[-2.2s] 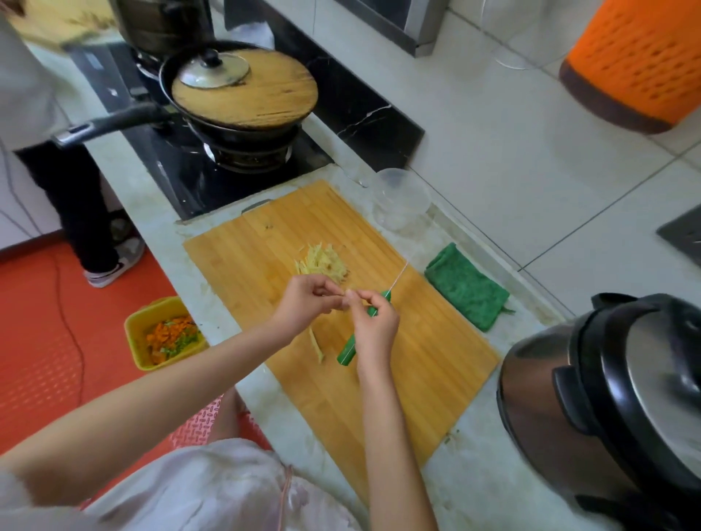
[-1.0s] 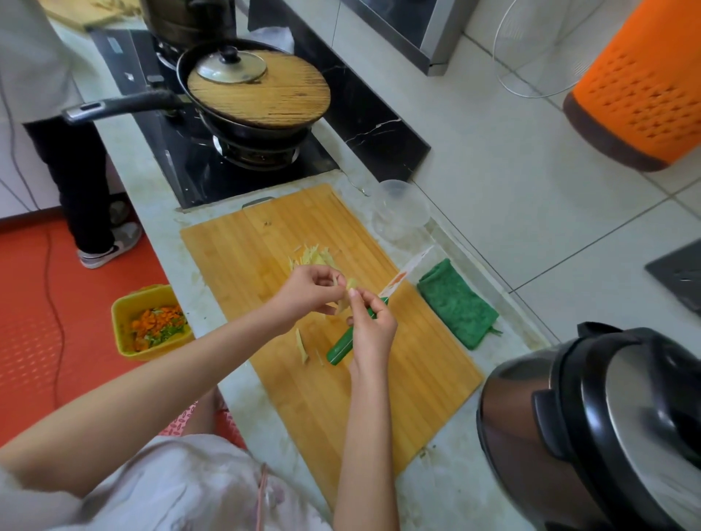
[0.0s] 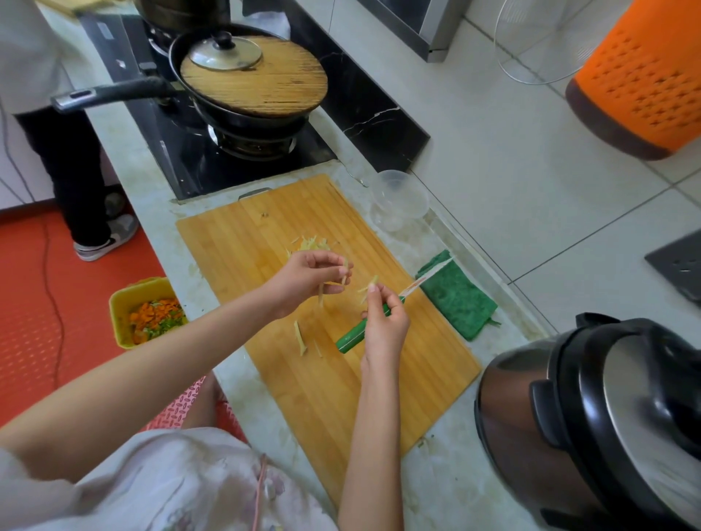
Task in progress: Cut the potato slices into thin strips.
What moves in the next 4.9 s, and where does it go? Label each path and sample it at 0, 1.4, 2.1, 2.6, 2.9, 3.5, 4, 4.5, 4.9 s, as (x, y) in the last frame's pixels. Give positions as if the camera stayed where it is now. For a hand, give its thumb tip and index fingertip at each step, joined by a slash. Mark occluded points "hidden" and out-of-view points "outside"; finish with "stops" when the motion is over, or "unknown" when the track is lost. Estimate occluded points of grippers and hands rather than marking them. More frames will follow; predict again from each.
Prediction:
green-handled floral knife: (400, 298) (384, 280) (378, 263) (380, 263) (380, 265) (385, 268) (364, 280) (318, 362) (306, 369)
small bunch of potato strips: (344, 276) (348, 265) (339, 257) (342, 253) (339, 251) (324, 249) (300, 277) hidden hidden
left hand: (347, 273)/(351, 271) (355, 270)/(356, 262) (334, 263)/(336, 255) (343, 256)/(343, 253) (342, 257)/(341, 254) (334, 259)/(333, 251) (288, 276)/(301, 270) (285, 348)/(299, 337) (279, 352)/(298, 337)
right hand: (372, 283)/(369, 283) (351, 266)/(355, 265) (341, 261)/(340, 257) (345, 255)/(345, 257) (346, 259)/(344, 257) (353, 258)/(351, 257) (356, 279)/(378, 247) (313, 375)/(318, 351) (307, 383)/(309, 346)

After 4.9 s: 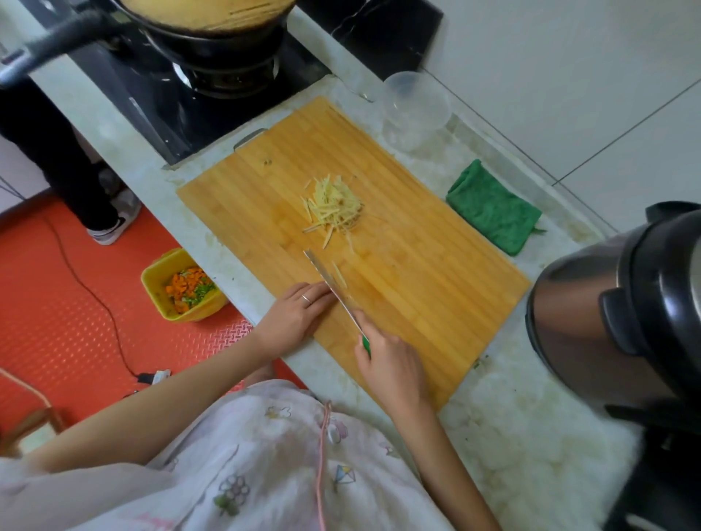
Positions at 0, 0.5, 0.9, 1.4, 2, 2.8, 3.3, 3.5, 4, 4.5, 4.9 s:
green-handled floral knife: (354, 321) (351, 321) (354, 316) (355, 327) (353, 324) (355, 332) (356, 331) (356, 329) (356, 307) (375, 335) (383, 328)
narrow potato slice: (334, 293) (334, 294) (337, 290) (334, 292) (335, 292) (333, 294) (334, 292) (339, 282) (338, 263) (338, 263) (343, 288)
left hand: (321, 308)/(336, 289) (319, 308)/(333, 292) (318, 310)/(336, 290) (318, 310)/(333, 293) (323, 305)/(333, 292) (319, 310)/(332, 292) (318, 312)/(331, 292) (319, 311)/(333, 291) (306, 280)/(308, 259) (318, 297)/(331, 280) (319, 303)/(336, 288)
right hand: (358, 334)/(351, 297) (358, 332)/(354, 293) (359, 326)/(357, 290) (362, 338)/(360, 301) (358, 336)/(359, 300) (358, 346)/(361, 307) (360, 346)/(361, 307) (359, 339)/(360, 300) (360, 320)/(359, 289) (376, 356)/(380, 368) (383, 346)/(382, 359)

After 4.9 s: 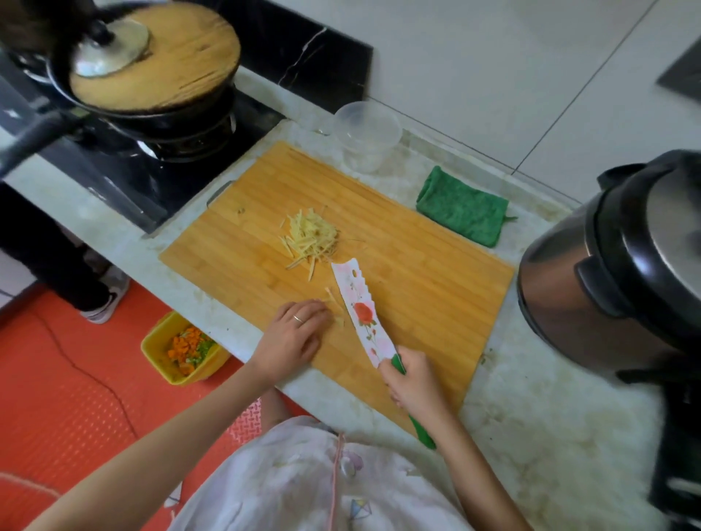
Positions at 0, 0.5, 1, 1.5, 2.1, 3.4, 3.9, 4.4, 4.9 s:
green-handled floral knife: (380, 345) (359, 342) (359, 344) (355, 337) (354, 331) (357, 339) (357, 344) (357, 347) (357, 339)
narrow potato slice: (335, 314) (324, 326) (327, 329) (328, 322) (330, 319) (328, 320) (328, 321) (327, 323) (332, 314)
left hand: (315, 334)/(329, 315) (316, 355)/(329, 327) (316, 352)/(329, 328) (313, 350)/(330, 322) (315, 348)/(331, 319) stops
right hand: (384, 362)/(386, 375) (368, 350)/(353, 316) (373, 351)/(357, 318) (367, 346)/(355, 317) (361, 335)/(349, 314) (367, 350)/(356, 322) (366, 357)/(359, 328) (366, 360)/(358, 328) (366, 353)/(357, 342)

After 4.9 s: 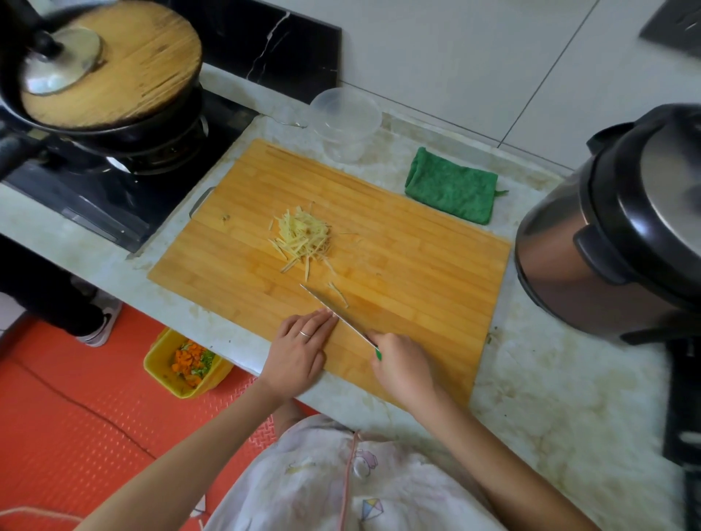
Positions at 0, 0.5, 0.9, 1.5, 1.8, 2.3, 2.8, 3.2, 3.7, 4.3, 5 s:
green-handled floral knife: (363, 335) (344, 314) (355, 300) (425, 325) (437, 320) (424, 308) (403, 303) (330, 279) (337, 284) (331, 249) (348, 244)
pile of potato strips: (301, 235) (301, 235) (301, 235) (301, 235) (301, 235) (301, 235) (301, 235) (303, 238) (311, 251) (293, 260) (293, 260)
left hand: (321, 346)/(333, 316) (322, 346)/(332, 317) (321, 348)/(333, 318) (321, 271)/(330, 268) (347, 295)/(356, 282) (342, 297)/(351, 285) (312, 259)/(314, 263) (276, 203)/(286, 199) (297, 227)/(316, 230) (237, 185)/(261, 194) (313, 178)/(338, 183)
right hand: (374, 349)/(363, 338) (357, 327)/(354, 326) (363, 314)/(372, 329) (423, 335)/(422, 351) (433, 331)/(436, 351) (415, 317)/(406, 332) (395, 310)/(396, 303) (327, 290)/(326, 287) (337, 298)/(339, 277) (337, 258)/(328, 231) (345, 249)/(357, 262)

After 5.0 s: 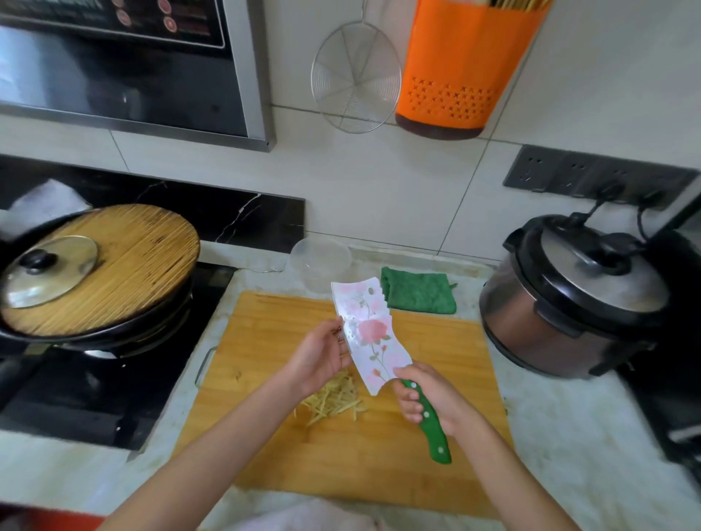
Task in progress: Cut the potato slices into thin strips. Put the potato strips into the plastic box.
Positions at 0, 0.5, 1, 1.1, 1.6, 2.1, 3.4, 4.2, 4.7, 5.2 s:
green-handled floral knife: (393, 367) (405, 357) (407, 368) (404, 369) (395, 369) (410, 374) (415, 411) (409, 397) stops
clear plastic box: (321, 266) (321, 266) (321, 266) (321, 266) (321, 266) (321, 266) (321, 266) (314, 266) (372, 181) (445, 166)
clear round plastic lid: (321, 256) (321, 256) (321, 256) (321, 256) (321, 256) (321, 256) (321, 256) (313, 253) (372, 159) (442, 148)
left hand: (345, 320)/(365, 318) (330, 369)/(335, 373) (315, 372)/(327, 362) (314, 356)/(331, 342) (404, 363)/(403, 343) (325, 355)/(334, 345) (312, 397)/(339, 384) (288, 309)/(292, 315) (377, 209)/(378, 185) (434, 147)/(417, 163)
right hand: (390, 372)/(409, 380) (412, 372)/(401, 365) (433, 417)/(417, 363) (432, 415)/(414, 366) (427, 402)/(404, 364) (440, 405)/(427, 369) (376, 359)/(391, 333) (327, 260)/(329, 268) (405, 164)/(421, 179) (411, 185)/(482, 108)

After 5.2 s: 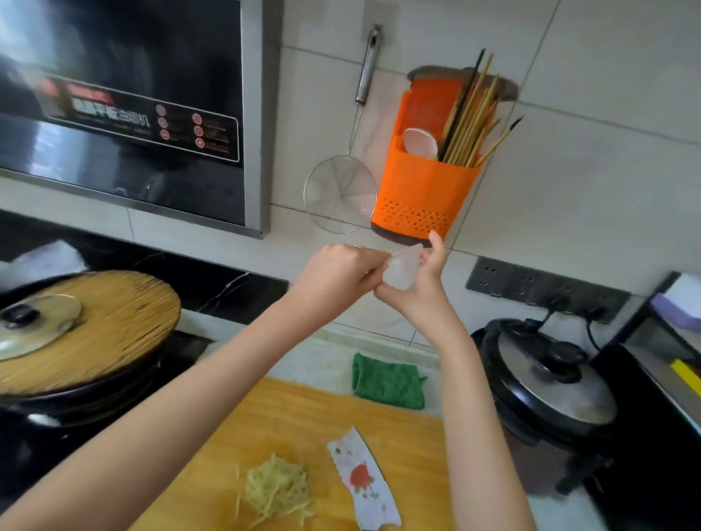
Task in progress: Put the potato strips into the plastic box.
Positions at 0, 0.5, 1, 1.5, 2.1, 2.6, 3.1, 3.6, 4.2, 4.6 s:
green-handled floral knife: (373, 506) (373, 506) (373, 506) (373, 506) (373, 506) (373, 506) (373, 506) outside outside outside
clear plastic box: (400, 272) (392, 248) (398, 258) (374, 272) (349, 344) (302, 387) (300, 403) stops
clear round plastic lid: (395, 258) (393, 226) (401, 236) (366, 232) (271, 313) (228, 379) (228, 392) stops
pile of potato strips: (276, 487) (276, 487) (276, 487) (276, 487) (276, 487) (276, 487) (276, 487) (276, 487) (276, 487) (291, 487)
left hand: (382, 260)/(373, 269) (373, 240)/(382, 236) (367, 243)/(380, 244) (323, 223)/(341, 222) (228, 311)/(238, 309) (195, 389)/(203, 382) (214, 400)/(207, 384) (248, 461)/(241, 450) (260, 461)/(261, 447) (283, 461)/(280, 449)
right hand: (367, 285)/(427, 232) (348, 268)/(434, 192) (351, 281)/(447, 206) (338, 309)/(430, 229) (327, 366)/(388, 311) (278, 416)/(329, 392) (323, 439)/(341, 391) outside/(383, 501) outside outside

